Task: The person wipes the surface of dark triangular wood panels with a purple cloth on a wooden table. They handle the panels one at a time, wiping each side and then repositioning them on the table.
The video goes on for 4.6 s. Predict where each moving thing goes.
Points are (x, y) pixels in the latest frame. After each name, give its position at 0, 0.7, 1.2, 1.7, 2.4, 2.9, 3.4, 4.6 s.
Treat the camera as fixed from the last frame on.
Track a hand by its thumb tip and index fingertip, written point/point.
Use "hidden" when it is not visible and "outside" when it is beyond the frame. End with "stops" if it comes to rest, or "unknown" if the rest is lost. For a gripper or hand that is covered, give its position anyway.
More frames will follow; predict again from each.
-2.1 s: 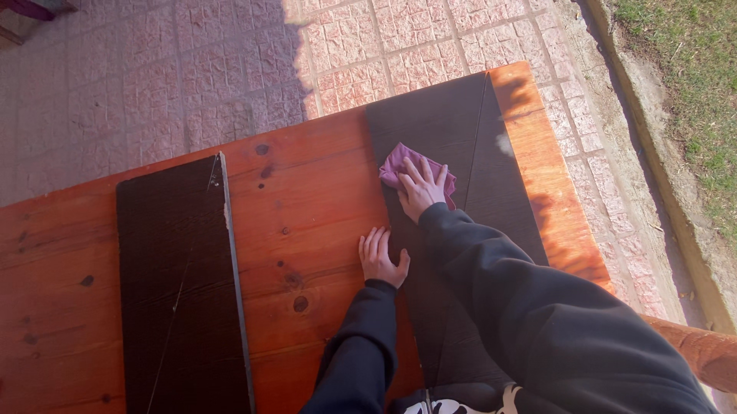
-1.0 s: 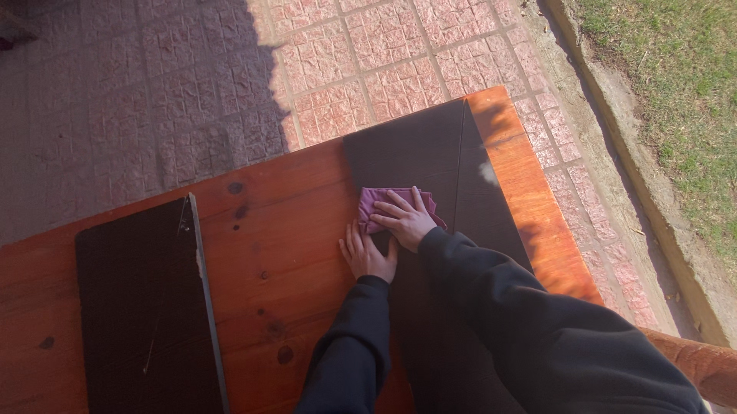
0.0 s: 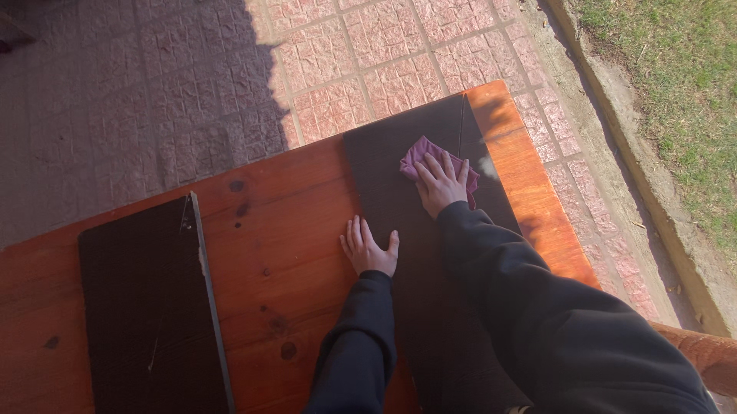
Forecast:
purple cloth: (435, 167) (428, 163) (375, 194) (382, 180) (378, 187) (389, 182) (396, 186) (425, 164)
right hand: (416, 183)/(414, 165) (408, 184)/(404, 164) (366, 214)/(356, 200) (370, 204)/(359, 187) (368, 211)/(355, 195) (376, 205)/(364, 188) (382, 209)/(374, 191) (410, 181)/(406, 160)

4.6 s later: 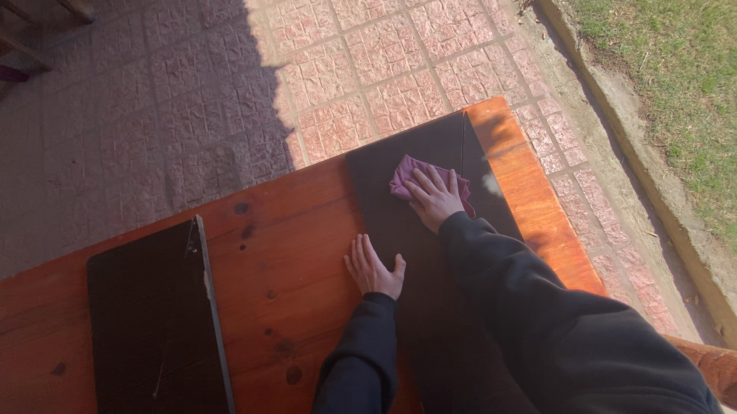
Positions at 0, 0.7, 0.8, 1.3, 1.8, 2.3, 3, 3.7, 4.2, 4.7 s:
purple cloth: (427, 183) (452, 140) (454, 134) (453, 146) (453, 122) (386, 176) (380, 169) (363, 180) (361, 164) (362, 179)
left hand: (399, 261)/(366, 236) (442, 250)/(401, 218) (442, 250)/(401, 218) (442, 254)/(400, 218) (443, 247)/(402, 217) (425, 268)/(400, 221) stops
right hand: (413, 200)/(408, 179) (435, 157)/(436, 137) (435, 152)/(436, 133) (432, 159)/(431, 139) (430, 138)/(433, 118) (375, 196)/(366, 178) (369, 187)/(359, 170) (356, 204)/(342, 186) (349, 189)/(337, 170) (351, 201)/(338, 187)

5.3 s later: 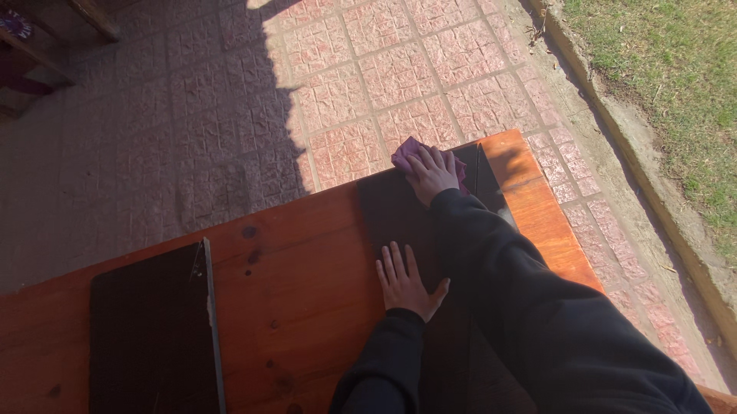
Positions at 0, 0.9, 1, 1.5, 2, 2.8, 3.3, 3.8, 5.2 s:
purple cloth: (425, 162) (446, 193) (442, 211) (454, 280) (555, 347) outside (617, 402) (617, 392) (635, 411)
left hand: (446, 284)/(408, 248) (450, 285)/(410, 249) (448, 287)/(414, 250) (430, 363)/(431, 349) outside outside outside outside outside
right hand: (403, 177)/(403, 156) (428, 209)/(436, 187) (427, 224)/(431, 202) (468, 305)/(456, 286) (572, 385)/(570, 361) outside outside outside/(639, 412) outside

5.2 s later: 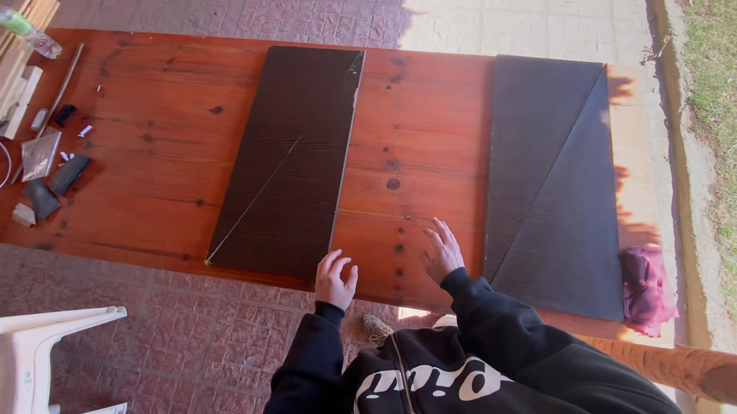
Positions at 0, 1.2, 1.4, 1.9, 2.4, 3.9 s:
left hand: (354, 268)/(349, 261) (278, 219)/(262, 206) (276, 215)/(261, 197) (274, 226)/(261, 202) (285, 227)/(273, 203) (272, 195)/(269, 202)
right hand: (423, 254)/(424, 231) (336, 224)/(347, 202) (323, 220)/(340, 204) (294, 234)/(305, 215) (305, 236)/(317, 216) (307, 231)/(317, 213)

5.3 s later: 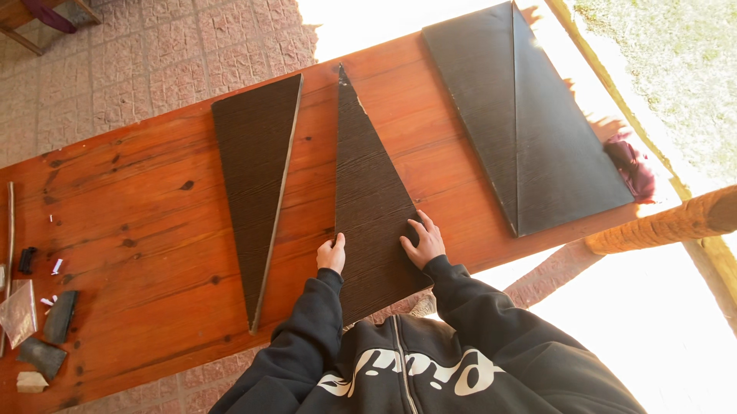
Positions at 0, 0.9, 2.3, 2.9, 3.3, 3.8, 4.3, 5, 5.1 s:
dark triangular wood panel with chipped edge: (374, 224) (418, 190) (442, 183) stops
left hand: (343, 232)/(340, 241) (388, 190)/(383, 200) (409, 188)/(404, 199) (411, 190)/(405, 201) (411, 190)/(403, 201) (412, 191)/(400, 203) (429, 181)/(408, 202) (428, 189)/(406, 207) (425, 195)/(405, 201)
right hand: (400, 238)/(407, 219) (439, 212)/(447, 195) (487, 209)/(486, 192) stops

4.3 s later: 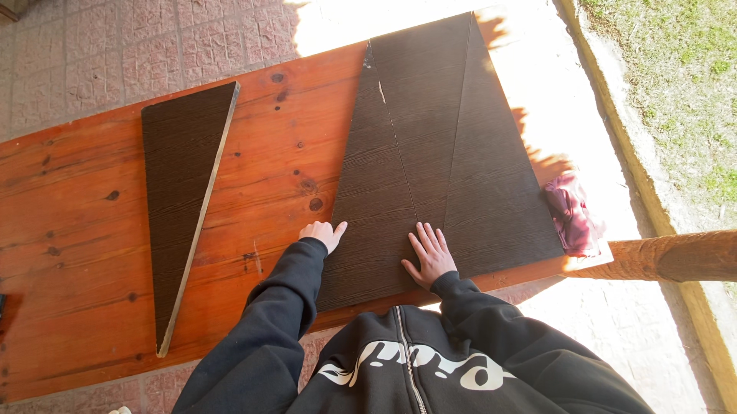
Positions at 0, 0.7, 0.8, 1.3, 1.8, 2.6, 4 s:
purple cloth: (572, 214) (572, 214) (572, 214) (572, 214) (572, 214) (572, 214) (560, 193)
left hand: (344, 221)/(327, 237) (346, 228)/(328, 241) (345, 232)/(327, 235) (362, 287)/(347, 272) (364, 294)/(349, 276) (510, 265)/(510, 254) (574, 208)/(562, 192)

